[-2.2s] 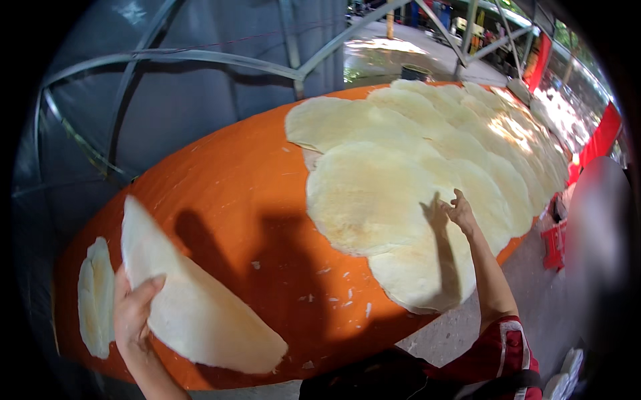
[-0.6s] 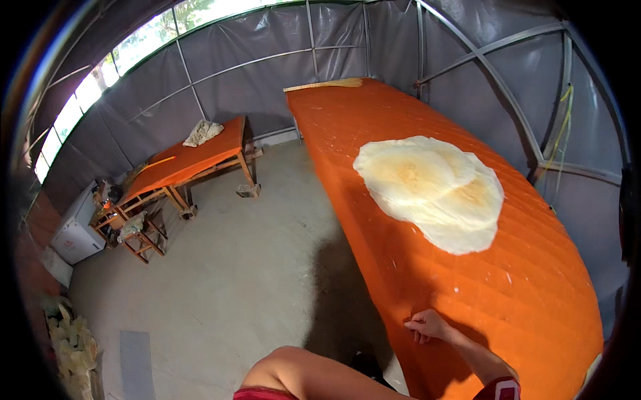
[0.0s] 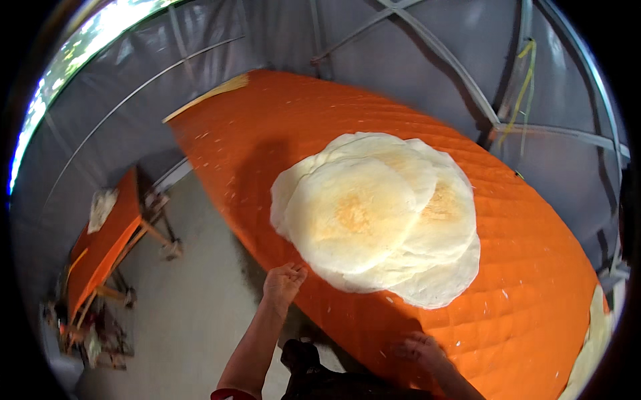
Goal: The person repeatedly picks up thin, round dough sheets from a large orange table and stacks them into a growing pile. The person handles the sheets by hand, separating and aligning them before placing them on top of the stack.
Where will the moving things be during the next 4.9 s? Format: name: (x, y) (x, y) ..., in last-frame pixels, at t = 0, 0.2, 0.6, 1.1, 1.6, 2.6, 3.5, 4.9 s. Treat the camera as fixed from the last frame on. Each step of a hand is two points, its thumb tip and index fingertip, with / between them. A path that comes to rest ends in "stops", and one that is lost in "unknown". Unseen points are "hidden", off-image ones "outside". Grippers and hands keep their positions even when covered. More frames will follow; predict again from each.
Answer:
loose pile of overlapping dough sheets: (376, 217) (376, 217) (382, 214) (390, 205) (399, 194) (410, 226) (419, 259) (415, 258)
left hand: (292, 270)/(295, 261) (292, 254)/(299, 247) (300, 253)/(315, 239) (315, 216)/(329, 216) (334, 171)/(354, 170) (427, 231)/(435, 193) (306, 246)/(322, 254) (377, 237)/(376, 235)
right hand: (408, 342)/(400, 339) (406, 311)/(396, 306) (406, 286)/(399, 284) (416, 237)/(414, 234) (355, 275)/(348, 268) (422, 225)/(420, 224) (397, 263)/(430, 247) (522, 277)/(522, 273)

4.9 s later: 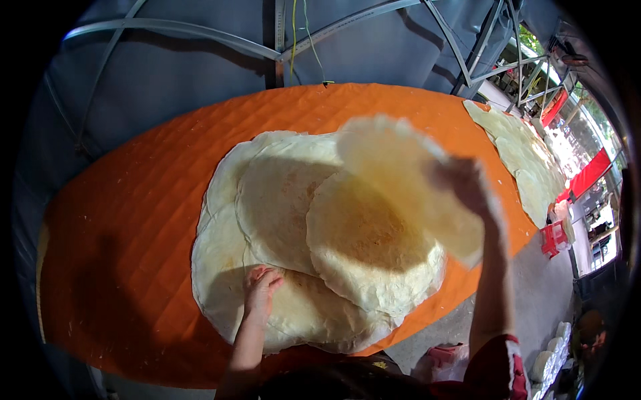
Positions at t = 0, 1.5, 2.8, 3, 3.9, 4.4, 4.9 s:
neat stack of round dough sheets: (411, 188) (384, 223) (385, 232) (389, 232) (392, 212) (396, 234) (413, 211)
left hand: (273, 269)/(269, 266) (349, 282)/(345, 273) (337, 283)/(339, 261) (343, 281)/(344, 259) (338, 266)/(332, 252) (349, 285)/(351, 264) (344, 262)/(340, 264)
right hand: (438, 180)/(433, 175) (372, 289)/(373, 255) (392, 291)/(382, 274) (392, 292)/(385, 276) (420, 253)/(413, 237) (384, 287)/(381, 265) (443, 218)/(443, 216)

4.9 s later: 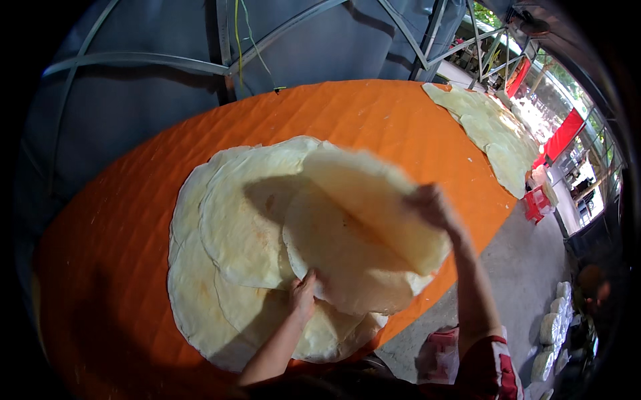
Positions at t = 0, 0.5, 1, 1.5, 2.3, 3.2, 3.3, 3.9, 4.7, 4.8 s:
neat stack of round dough sheets: (376, 208) (392, 168) (378, 207) (247, 212) (239, 189) (236, 205) (232, 204) (247, 206) (238, 176) (247, 199)
left hand: (315, 270)/(313, 273) (300, 280)/(304, 275) (257, 275)/(239, 273) (254, 284)/(244, 280) (226, 255)/(222, 258) (246, 263)/(238, 248) (245, 259)/(237, 246) (251, 265)/(237, 250) (260, 322)/(254, 302) (256, 327)/(251, 311)
right hand: (409, 210)/(408, 208) (425, 231)/(410, 207) (414, 203)/(415, 199) (292, 270)/(274, 250) (285, 243)/(267, 230) (265, 282)/(260, 236) (256, 276)/(261, 235) (255, 266)/(263, 260) (293, 226)/(285, 228) (292, 244)/(287, 245)

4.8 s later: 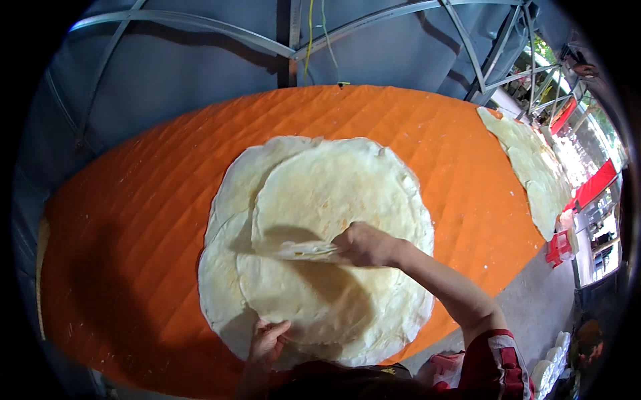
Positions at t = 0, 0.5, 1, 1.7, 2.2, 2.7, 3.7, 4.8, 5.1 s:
neat stack of round dough sheets: (335, 205) (328, 260) (360, 256) (353, 284) (498, 242) (484, 250) stops
left hand: (286, 324)/(283, 307) (293, 304)/(283, 289) (250, 304)/(239, 287) (283, 300)/(265, 281) (461, 246)/(449, 224) (451, 270)/(437, 247) (324, 289)/(318, 276) (335, 283)/(333, 267) (332, 283)/(333, 267)
right hand: (350, 251)/(344, 251) (278, 340)/(285, 321) (449, 266)/(436, 248) (411, 282)/(413, 272) (522, 245)/(521, 239) (496, 266)/(504, 250) (397, 300)/(378, 287) (345, 294)/(339, 267) (343, 292)/(339, 265)

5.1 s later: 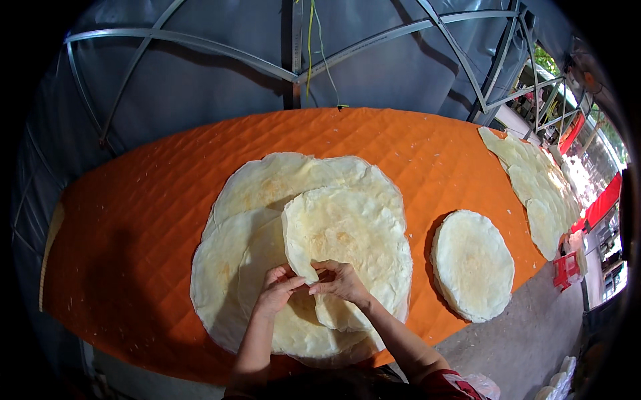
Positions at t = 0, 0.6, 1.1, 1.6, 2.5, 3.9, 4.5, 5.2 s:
neat stack of round dough sheets: (346, 252) (346, 250) (340, 252) (427, 161) (304, 270) (246, 286) (203, 189) (242, 272)
left hand: (302, 280)/(305, 266) (301, 283)/(304, 265) (295, 279)/(292, 274) (265, 303)/(267, 298) (257, 328)/(252, 319) (243, 351)/(235, 326) (216, 327)/(205, 323) (191, 327)/(209, 309)
right hand: (312, 290)/(313, 266) (317, 289)/(312, 266) (316, 276)/(313, 271) (445, 140)/(432, 133) (303, 337)/(298, 316) (254, 346)/(238, 327) (256, 239)/(225, 232) (260, 321)/(250, 304)

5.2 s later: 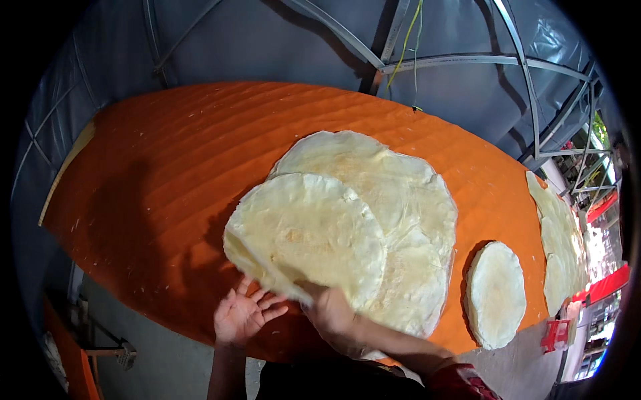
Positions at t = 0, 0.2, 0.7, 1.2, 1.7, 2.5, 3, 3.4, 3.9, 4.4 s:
neat stack of round dough sheets: (306, 240) (350, 164) (352, 178) (375, 122) (362, 182) (398, 247) (386, 267) (390, 256) (376, 286) (370, 273)
left hand: (233, 287)/(260, 272) (249, 269)/(267, 258) (298, 225)/(298, 218) (308, 225)/(308, 223) (309, 203)/(308, 205) (312, 300)/(327, 298) (320, 323)/(314, 298) (309, 305)/(320, 303) (304, 290)/(333, 282) (303, 289)/(297, 276)
right hand: (310, 297)/(304, 276) (389, 171)/(388, 160) (343, 223)/(335, 209) (405, 133)/(407, 136) (346, 230)/(348, 209) (394, 312)/(381, 295) (410, 316)/(412, 308) (370, 322)/(365, 301) (371, 349)/(360, 327) (445, 280)/(439, 267)

